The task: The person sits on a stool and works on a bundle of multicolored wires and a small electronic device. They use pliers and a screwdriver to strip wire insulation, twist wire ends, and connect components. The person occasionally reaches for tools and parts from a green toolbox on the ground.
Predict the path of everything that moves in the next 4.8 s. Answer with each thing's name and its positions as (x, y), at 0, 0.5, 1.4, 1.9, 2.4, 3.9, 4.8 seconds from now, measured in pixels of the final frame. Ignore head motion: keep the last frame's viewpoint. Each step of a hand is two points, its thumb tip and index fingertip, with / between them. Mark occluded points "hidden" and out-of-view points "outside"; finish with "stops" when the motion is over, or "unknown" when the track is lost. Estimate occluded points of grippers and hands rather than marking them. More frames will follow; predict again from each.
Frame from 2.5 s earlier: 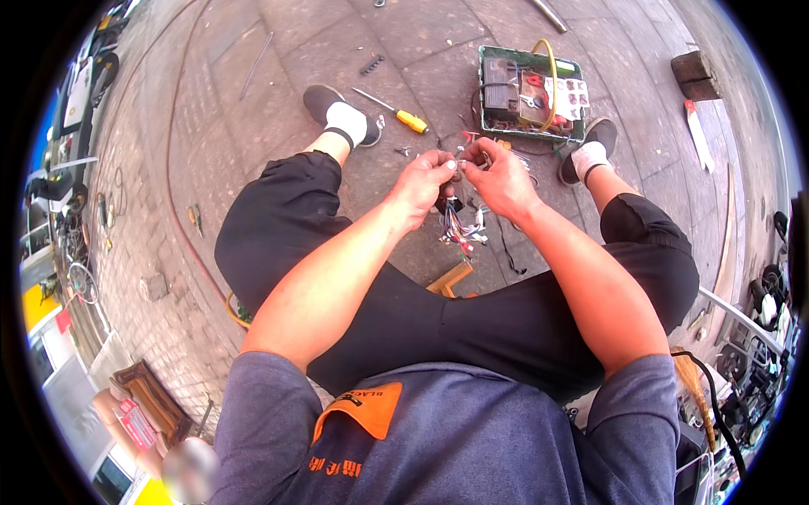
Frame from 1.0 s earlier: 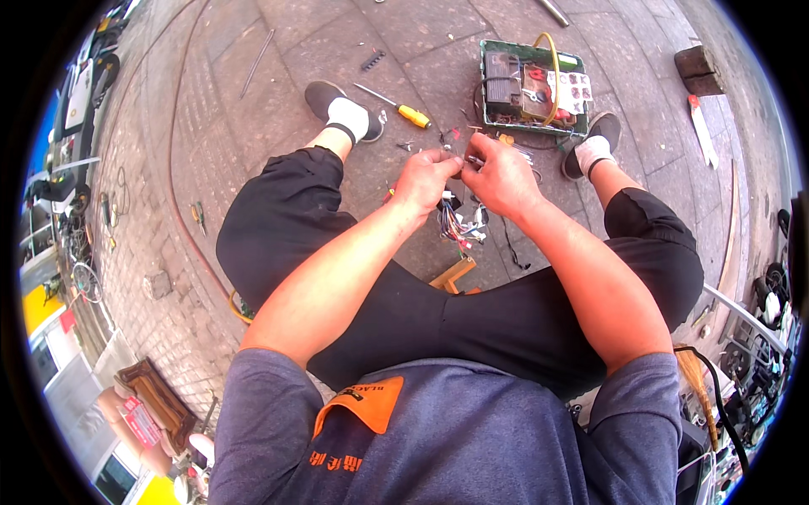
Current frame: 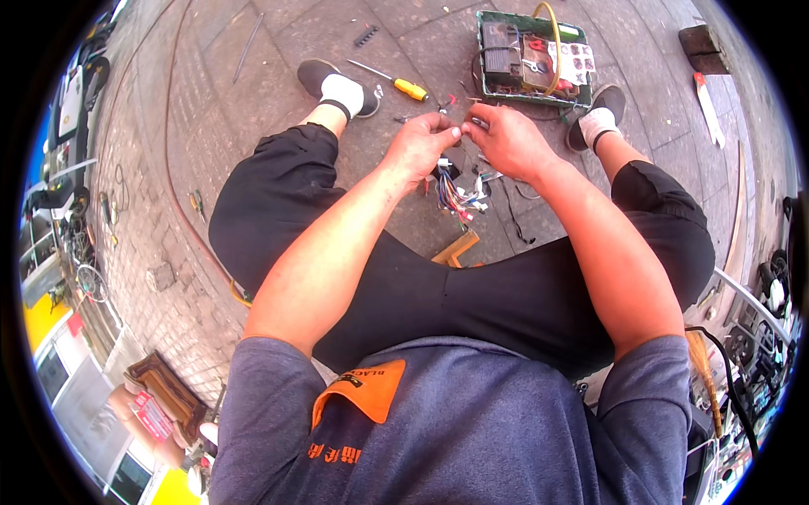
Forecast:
small black controller with multicolored wire bundle: (454, 183) (458, 185) (463, 187) (473, 174) (446, 184) (453, 171) (450, 167)
left hand: (461, 132)/(463, 129) (466, 134)/(466, 131) (454, 117)/(451, 124) (174, 236)/(186, 223) (207, 239)/(219, 235) (460, 135)/(460, 125) (462, 129)/(455, 117)
right hand: (469, 128)/(474, 122) (469, 118)/(477, 129) (449, 180)/(452, 169) (467, 152)/(472, 168) (454, 168)/(462, 180) (442, 171)/(446, 165) (466, 109)/(469, 120)

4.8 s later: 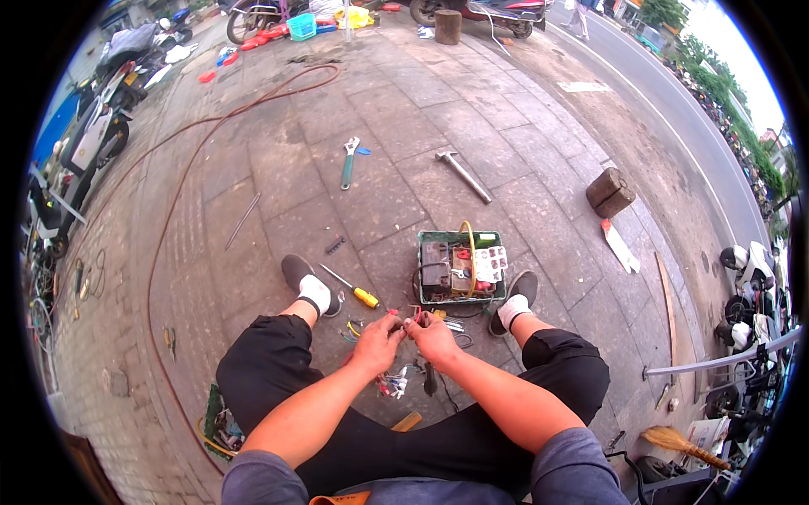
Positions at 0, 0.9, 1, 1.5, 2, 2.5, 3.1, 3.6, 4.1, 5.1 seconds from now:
small black controller with multicolored wire bundle: (394, 360) (377, 344) (377, 346) (377, 351) (376, 351) (380, 347) (381, 352) (407, 357) (398, 330) (402, 323)
red-handled pliers: (360, 361) (360, 361) (360, 361) (360, 361) (360, 361) (360, 361) (360, 361) (360, 361) (374, 363) (364, 287)
long screwdriver with dark handle: (429, 369) (416, 339) (418, 341) (418, 335) (419, 336) (425, 343) (442, 310) (419, 309) (421, 295) (430, 285)
left hand: (403, 332)/(398, 323) (372, 304)/(381, 312) (372, 305)/(381, 312) (367, 308)/(377, 316) (367, 308)/(376, 315) (377, 306)/(385, 314) (378, 305)/(387, 313) (399, 316)/(412, 333) (365, 358)/(356, 350) (351, 305)/(357, 298)
right hand: (406, 317)/(408, 325) (434, 353)/(435, 343) (437, 353)/(438, 344) (438, 350)/(440, 338) (440, 350)/(441, 336) (435, 354)/(449, 364) (448, 335)/(456, 336) (417, 332)/(419, 331) (420, 324)/(421, 327) (418, 314)/(417, 312)

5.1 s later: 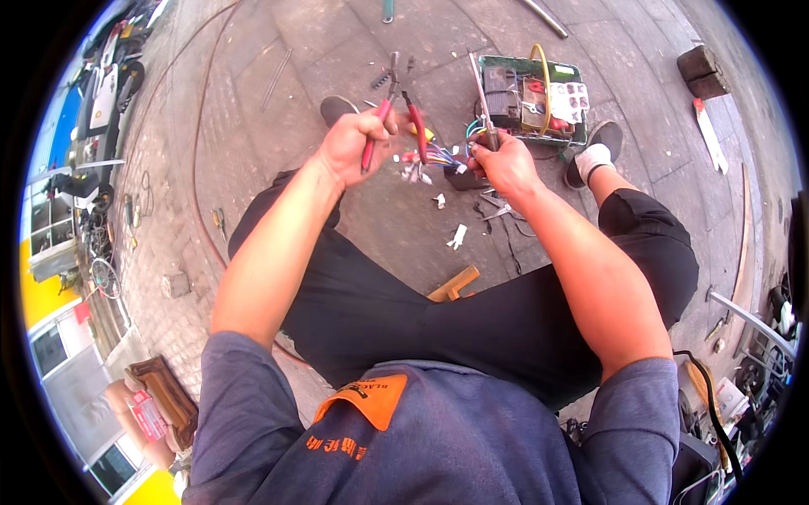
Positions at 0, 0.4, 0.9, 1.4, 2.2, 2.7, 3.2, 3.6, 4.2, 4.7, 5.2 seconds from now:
red-handled pliers: (393, 111) (417, 185) (442, 188) (447, 185) (421, 163) (424, 169) (428, 168) (433, 172) stops
long screwdriver with dark handle: (485, 111) (477, 112) (471, 111) (468, 112) (450, 122) (507, 150) (510, 156) (507, 155) (507, 154) (508, 152) (515, 156)
left hand: (378, 136)/(386, 127) (421, 211)/(433, 186) (439, 214)/(444, 191) (447, 214)/(448, 195) (427, 194)/(430, 177) (434, 194)/(436, 181) (441, 191)/(440, 183) (439, 194)/(442, 181) (440, 195)/(444, 183) stops
right hand: (471, 146)/(469, 144) (462, 148)/(464, 146) (457, 145)/(461, 141) (456, 148)/(459, 145) (458, 152)/(469, 147) (522, 171)/(534, 169) (526, 166)/(537, 168) (526, 164)/(541, 168) (530, 164)/(543, 167) (530, 162)/(543, 166) (537, 160)/(548, 186)

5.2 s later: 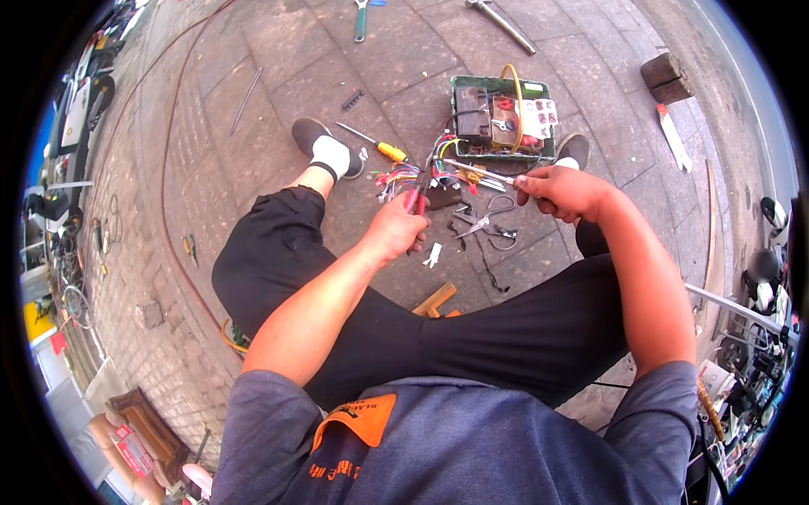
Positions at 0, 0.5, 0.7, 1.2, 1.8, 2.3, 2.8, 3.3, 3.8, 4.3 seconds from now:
long screwdriver with dark handle: (497, 177) (490, 185) (489, 181) (484, 181) (494, 187) (487, 188) (496, 170) (496, 178) (490, 155) (492, 151)
left hand: (425, 221)/(427, 204) (419, 226)/(418, 211) (418, 224)/(417, 209) (416, 220)/(414, 211) (419, 220)/(412, 215) (426, 226)/(417, 219) (426, 215)/(418, 213) (430, 218)/(421, 215) (431, 209)/(425, 211) (430, 208)/(425, 207)
right hand: (519, 181)/(528, 204) (499, 197)/(522, 204) (498, 195)/(522, 197) (497, 195)/(516, 206) (499, 195)/(522, 206) (503, 200)/(528, 209) (519, 177)/(520, 181) (519, 200)/(525, 200) (536, 147)/(528, 150) (537, 137)/(540, 149)

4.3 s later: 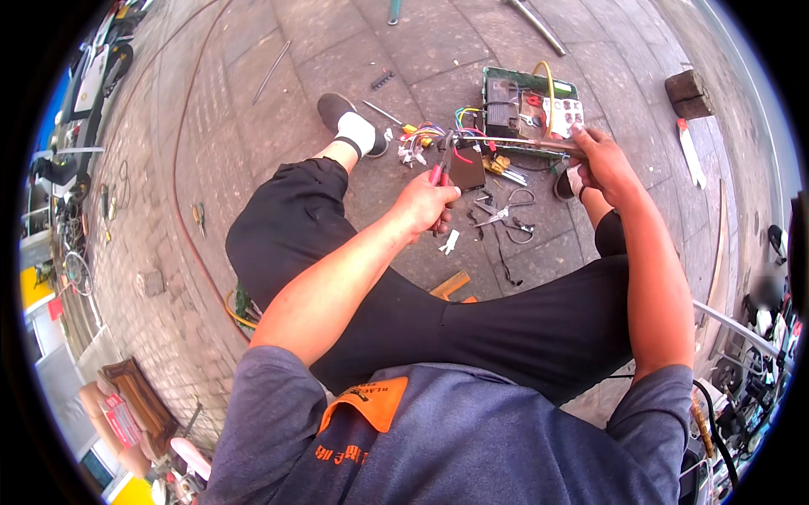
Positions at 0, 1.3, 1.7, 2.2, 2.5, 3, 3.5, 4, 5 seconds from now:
small black controller with multicolored wire bundle: (453, 149) (459, 149) (476, 161) (482, 168) (481, 170) (467, 165) (472, 161) (460, 164) (472, 183)
red-handled pliers: (440, 170) (448, 178) (458, 194) (461, 205) (463, 207) (466, 204) (470, 212) (421, 239) (433, 251)
long screwdriver with dark handle: (525, 141) (528, 151) (525, 175) (574, 185) (571, 176) (558, 199) (569, 205) (574, 202) hidden
left hand: (459, 191)/(452, 189) (459, 197)/(452, 196) (458, 211)/(454, 204) (456, 219)/(454, 214) (458, 217)/(455, 215) (458, 213)/(455, 210) (461, 225)/(464, 213) (413, 245)/(410, 239) (482, 182)/(485, 174)
right hand: (570, 133)/(571, 145) (559, 177)/(560, 159) (534, 186)/(537, 184) (500, 179)/(501, 175) (500, 181)/(500, 171) (473, 179)/(481, 160) (489, 178)/(488, 165) (485, 181)/(487, 173) (487, 174)/(487, 178)

